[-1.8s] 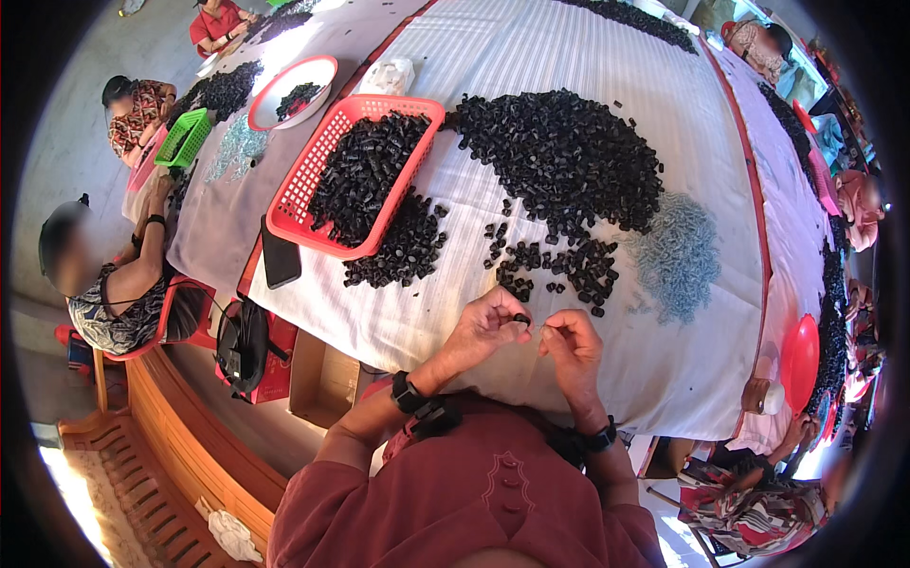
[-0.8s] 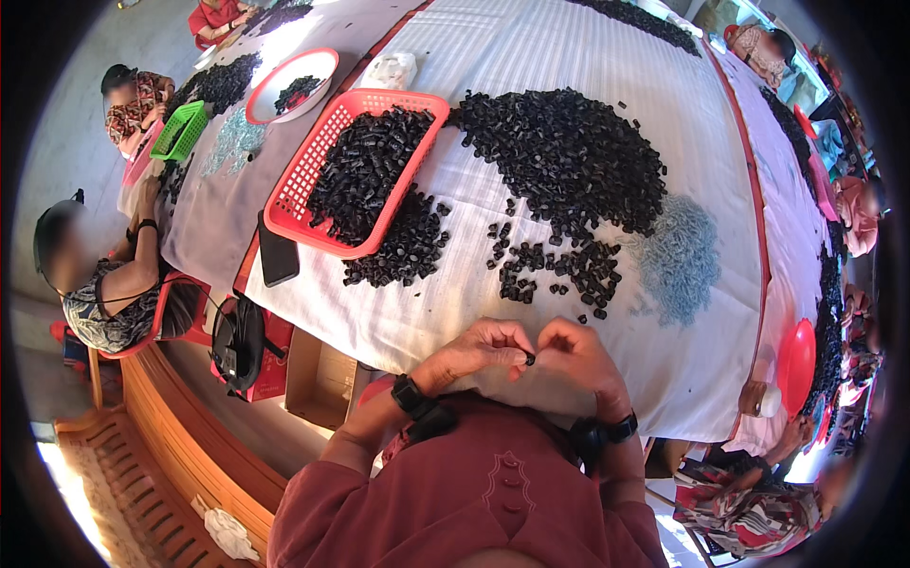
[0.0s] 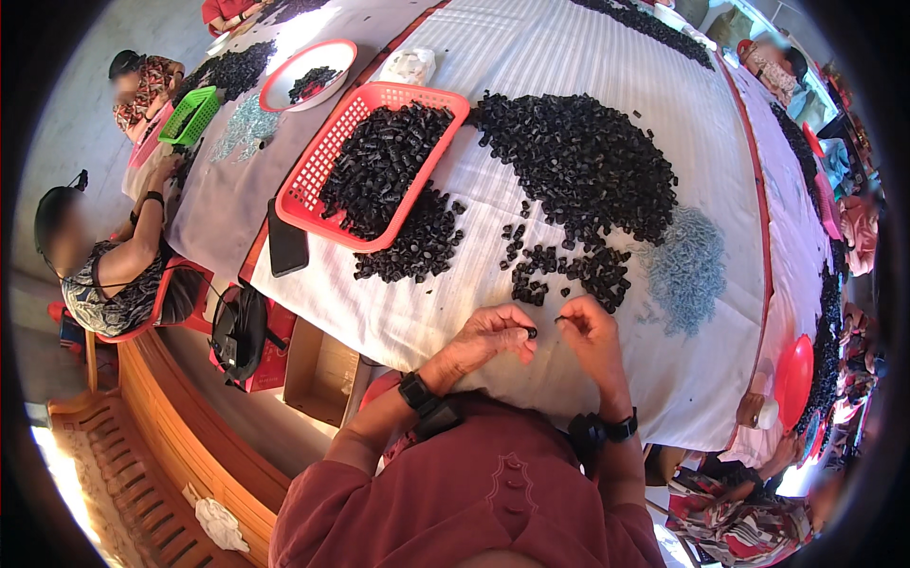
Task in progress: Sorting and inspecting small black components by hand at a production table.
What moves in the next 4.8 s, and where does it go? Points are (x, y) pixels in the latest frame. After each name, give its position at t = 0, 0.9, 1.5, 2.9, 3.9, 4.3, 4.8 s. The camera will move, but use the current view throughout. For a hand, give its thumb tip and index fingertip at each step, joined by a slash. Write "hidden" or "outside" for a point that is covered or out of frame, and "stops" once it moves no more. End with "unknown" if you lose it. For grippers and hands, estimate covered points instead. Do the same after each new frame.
left hand: (524, 334)/(532, 330) (531, 333)/(528, 335) (527, 323)/(523, 328) (513, 262)/(523, 255) (526, 267)/(538, 251) (548, 263)/(558, 259) (560, 272)/(569, 264)
right hand: (564, 321)/(568, 315) (533, 341)/(539, 334) (524, 332)/(529, 322) (547, 335)/(553, 334) (562, 331)/(572, 333) stops

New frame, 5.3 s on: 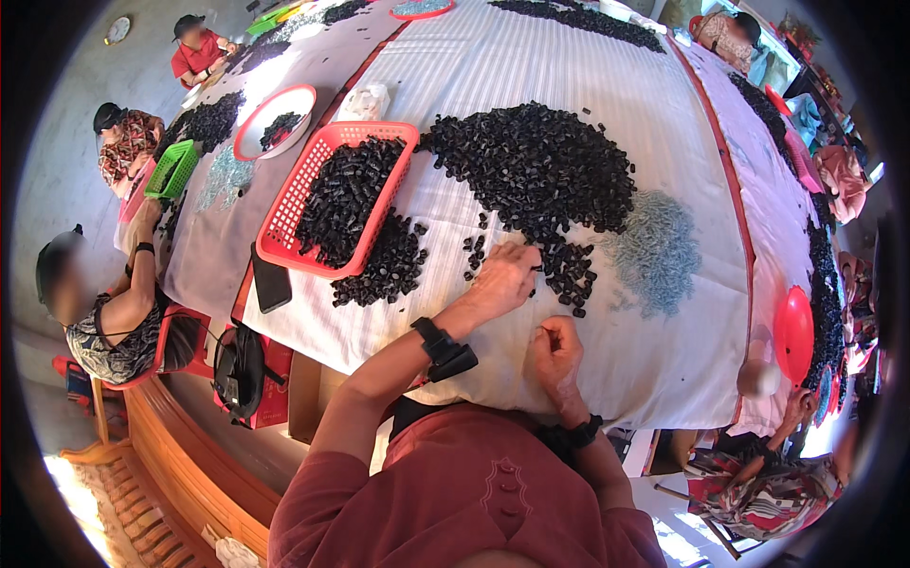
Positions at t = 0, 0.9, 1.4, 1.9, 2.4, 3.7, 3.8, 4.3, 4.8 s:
left hand: (530, 270)/(534, 263) (508, 334)/(516, 333) (510, 341)/(516, 339) (498, 336)/(507, 334) (499, 334)/(508, 330) (507, 335)/(504, 338) (506, 334)/(506, 335) (510, 329)/(508, 333) (416, 268)/(414, 267)
right hand: (540, 333)/(544, 329) (526, 339)/(530, 335) (520, 344)/(531, 348) (535, 304)/(542, 296) (539, 307)/(539, 296) (503, 345)/(507, 336) (501, 342)/(505, 333) (619, 304)/(620, 301) (620, 293)/(624, 291)

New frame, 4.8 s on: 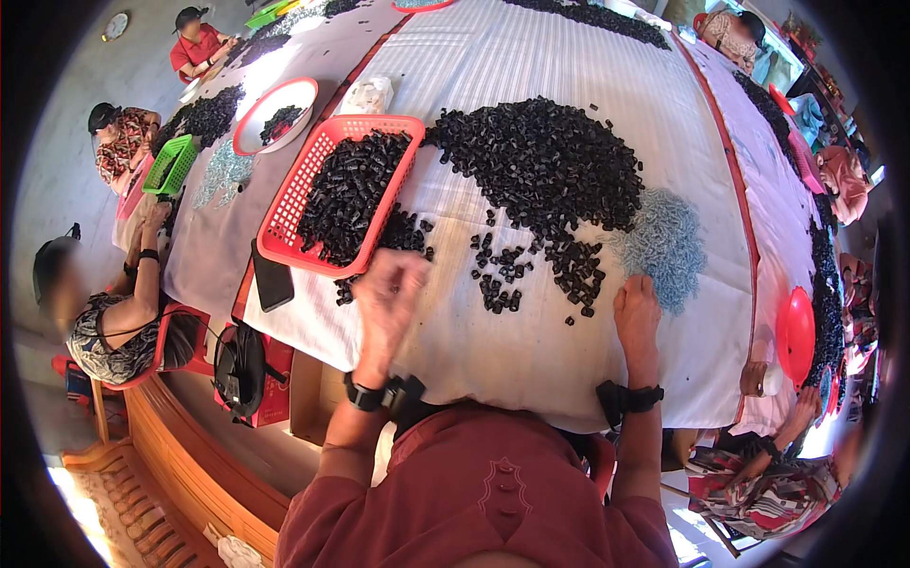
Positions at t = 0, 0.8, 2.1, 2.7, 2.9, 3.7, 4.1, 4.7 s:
small black plastic housing: hidden hidden hidden hidden hidden hidden (490, 310) (508, 347)
left hand: (421, 268)/(418, 267) (540, 338)/(540, 335) (528, 335)/(529, 324) (527, 336)/(526, 329) (496, 302)/(494, 295) (473, 291)/(465, 279) (483, 315)/(488, 309) (504, 348)/(510, 349)
right hand: (625, 292)/(630, 289) (564, 340)/(571, 335) (542, 336)/(544, 332) (548, 334)/(551, 329) (557, 330)/(556, 326) (551, 333)/(551, 328) (547, 334)/(546, 329) (517, 348)/(523, 348)

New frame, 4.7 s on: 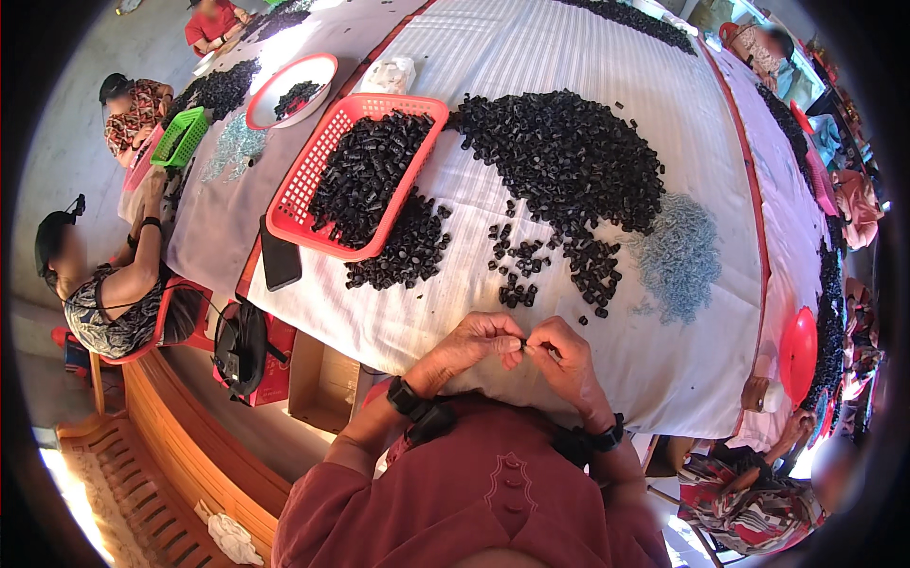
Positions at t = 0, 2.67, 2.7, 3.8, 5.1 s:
left hand: (517, 342)/(523, 344) (528, 335)/(523, 339) (528, 335)/(523, 339) (371, 216)/(367, 214) (497, 212)/(509, 200)
right hand: (531, 344)/(537, 345) (525, 349)/(532, 334) (523, 350)/(532, 334) (540, 336)/(541, 324) (561, 328)/(561, 317)

